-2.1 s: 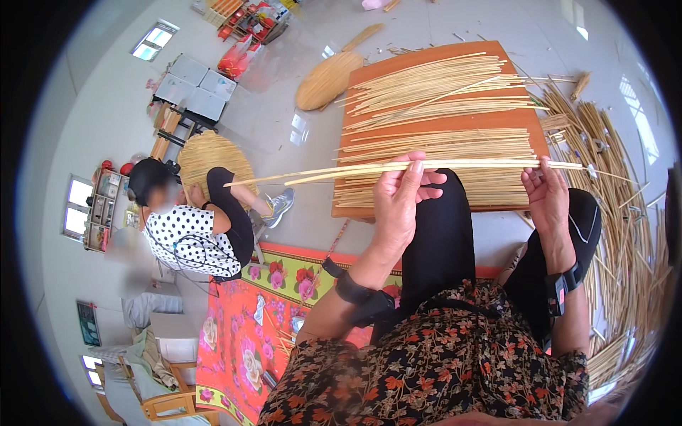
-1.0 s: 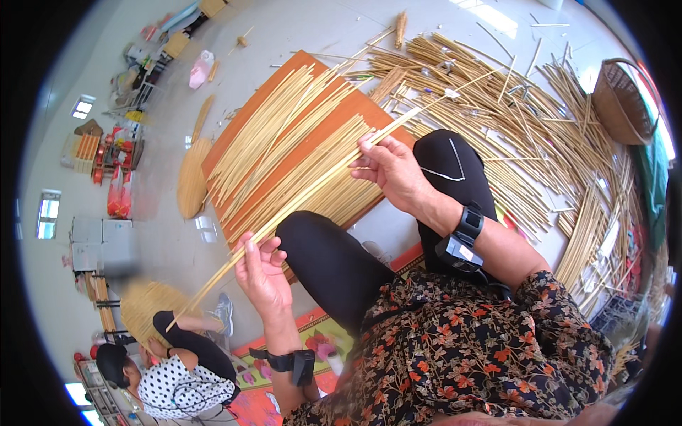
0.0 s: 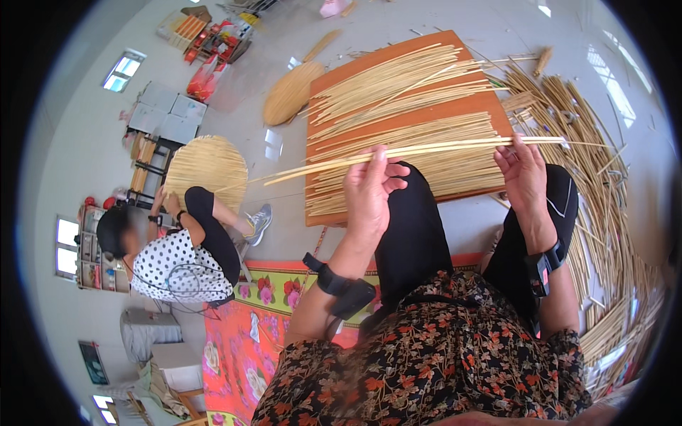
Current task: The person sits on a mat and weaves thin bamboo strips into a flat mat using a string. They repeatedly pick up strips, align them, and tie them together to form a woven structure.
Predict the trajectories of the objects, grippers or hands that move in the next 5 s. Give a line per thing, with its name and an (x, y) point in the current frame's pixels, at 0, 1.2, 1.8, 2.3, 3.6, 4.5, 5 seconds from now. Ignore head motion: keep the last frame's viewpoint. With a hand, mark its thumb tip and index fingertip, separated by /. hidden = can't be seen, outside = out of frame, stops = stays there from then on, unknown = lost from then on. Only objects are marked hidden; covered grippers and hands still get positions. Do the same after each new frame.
pair of thin bamboo strips: (410, 151) (439, 149) (406, 114) (405, 135) (411, 114) (450, 170) (426, 153)
left hand: (378, 154)/(385, 148) (461, 155)/(472, 139) (433, 112)/(437, 107) (428, 133)/(432, 127) (414, 119)/(420, 112) (432, 174)/(432, 170) (446, 183)/(451, 177)
right hand: (517, 139)/(514, 136) (515, 143)/(509, 140) (507, 160)/(497, 162) (497, 164)/(489, 169) (484, 165)/(477, 170) (484, 154)/(476, 150) (503, 144)/(499, 140)

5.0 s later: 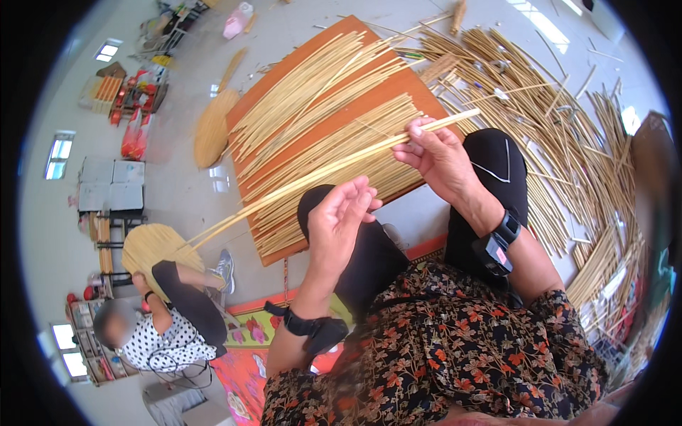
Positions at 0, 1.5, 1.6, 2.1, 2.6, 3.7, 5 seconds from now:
pair of thin bamboo strips: (336, 167) (385, 147) (387, 146) (386, 150) (378, 158) (331, 166) (331, 179)
left hand: (362, 193)/(368, 183) (313, 228)/(324, 226) (314, 229)/(324, 226) (315, 230)/(325, 230) (302, 217)/(304, 212) (218, 220)/(225, 212) (294, 196)/(306, 188)
right hand: (414, 129)/(410, 125) (398, 136)/(386, 128) (395, 139)/(382, 130) (390, 143)/(377, 138) (398, 135)/(392, 136) (403, 133)/(397, 134) (432, 112)/(408, 117)

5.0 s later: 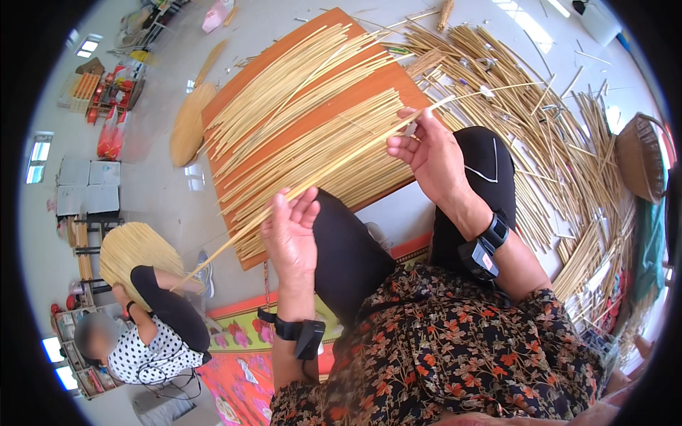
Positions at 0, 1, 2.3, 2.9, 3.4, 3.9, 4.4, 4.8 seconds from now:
pair of thin bamboo strips: (314, 179) (307, 194) (287, 128) (303, 143) (304, 143) (313, 141) (317, 140) (317, 132)
left hand: (274, 198)/(287, 189) (267, 215)/(277, 204) (319, 164)/(313, 141) (319, 169)/(313, 144) (320, 170)/(313, 142) (318, 171)/(313, 143) stops
right hand: (425, 110)/(398, 114) (444, 113)/(418, 112) (361, 92)/(354, 88) (382, 109)/(361, 102) (381, 110)/(362, 105) (436, 78)/(431, 74) (435, 103)/(422, 90) (422, 103)/(409, 92)

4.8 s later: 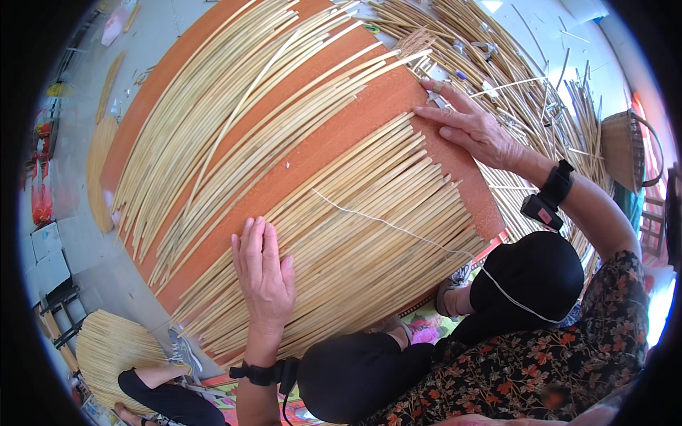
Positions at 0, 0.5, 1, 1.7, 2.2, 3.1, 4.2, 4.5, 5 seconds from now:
pair of thin bamboo strips: (277, 207) (271, 211) (270, 212) (270, 210) (268, 211) (254, 218) (255, 199) (256, 281) (437, 380)
left hand: (286, 257)/(268, 225) (289, 257)/(272, 222) (291, 255)/(274, 222) (311, 261)/(274, 218) (310, 263)/(273, 219) (247, 221)/(245, 212) (262, 198)/(260, 199) (249, 301)/(245, 292) (401, 408)/(399, 401)
right hand: (440, 133)/(417, 112) (428, 132)/(405, 106) stops

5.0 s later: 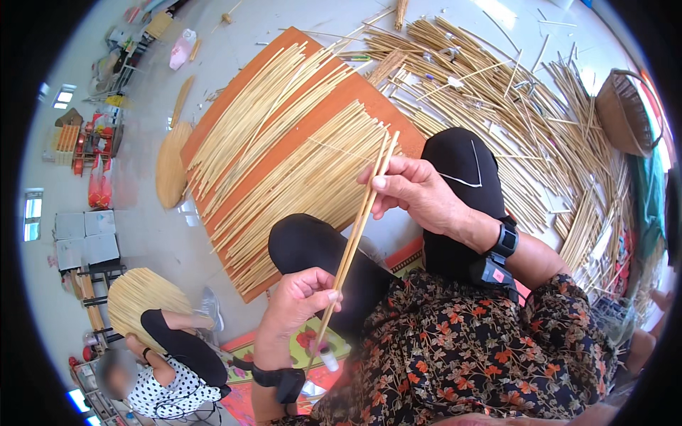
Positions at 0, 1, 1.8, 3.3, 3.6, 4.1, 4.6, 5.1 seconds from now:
pair of thin bamboo strips: (352, 243) (342, 241) (295, 256) (281, 263) (283, 262) (287, 262) (308, 239) (324, 216)
left hand: (335, 292)/(337, 289) (321, 279)/(327, 280) (286, 275)/(290, 251) (245, 297)/(252, 286) (241, 302)/(251, 290) (245, 300)/(254, 292) (243, 305)/(250, 294) (269, 294)/(278, 298)
right hand: (376, 178)/(357, 179) (356, 191)/(349, 195) (384, 150)/(374, 148) (395, 134)/(388, 134) (395, 134)/(387, 134) (393, 135)/(387, 136) (378, 147)/(375, 151) (373, 153)/(365, 156)

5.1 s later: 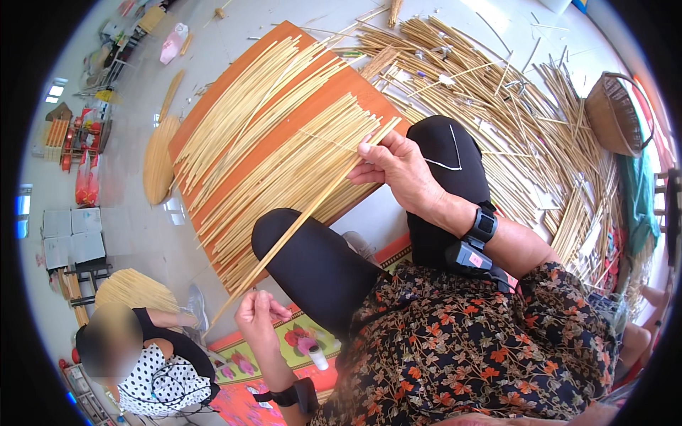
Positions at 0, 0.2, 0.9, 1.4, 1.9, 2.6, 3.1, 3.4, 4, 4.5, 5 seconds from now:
pair of thin bamboo strips: (311, 208) (310, 214) (311, 207) (266, 177) (261, 142) (276, 140) (278, 139) (280, 140) (278, 140) (242, 121) (250, 135)
white string with needle: (428, 161) (428, 161) (428, 161) (405, 160) (327, 135) (358, 166) (360, 158) (359, 156) (358, 156) (297, 132) (283, 120)
left hand: (254, 290)/(263, 294) (285, 260)/(273, 249) (314, 207)/(313, 190) (266, 178)/(264, 164) (275, 139)/(277, 132) (291, 135)/(293, 130) (294, 136)/(295, 130) (295, 136)/(295, 129) (296, 133)/(295, 129) (248, 121)/(247, 109) (258, 134)/(250, 114)
right hand: (362, 144)/(354, 147) (361, 145)/(356, 151) (363, 152)/(357, 160) (456, 162)/(469, 157) (340, 193)/(324, 178) (360, 123)/(356, 120) (360, 110)/(364, 110) (361, 115)/(364, 113) (361, 113)/(365, 112) (288, 119)/(294, 121) (293, 129)/(298, 127)

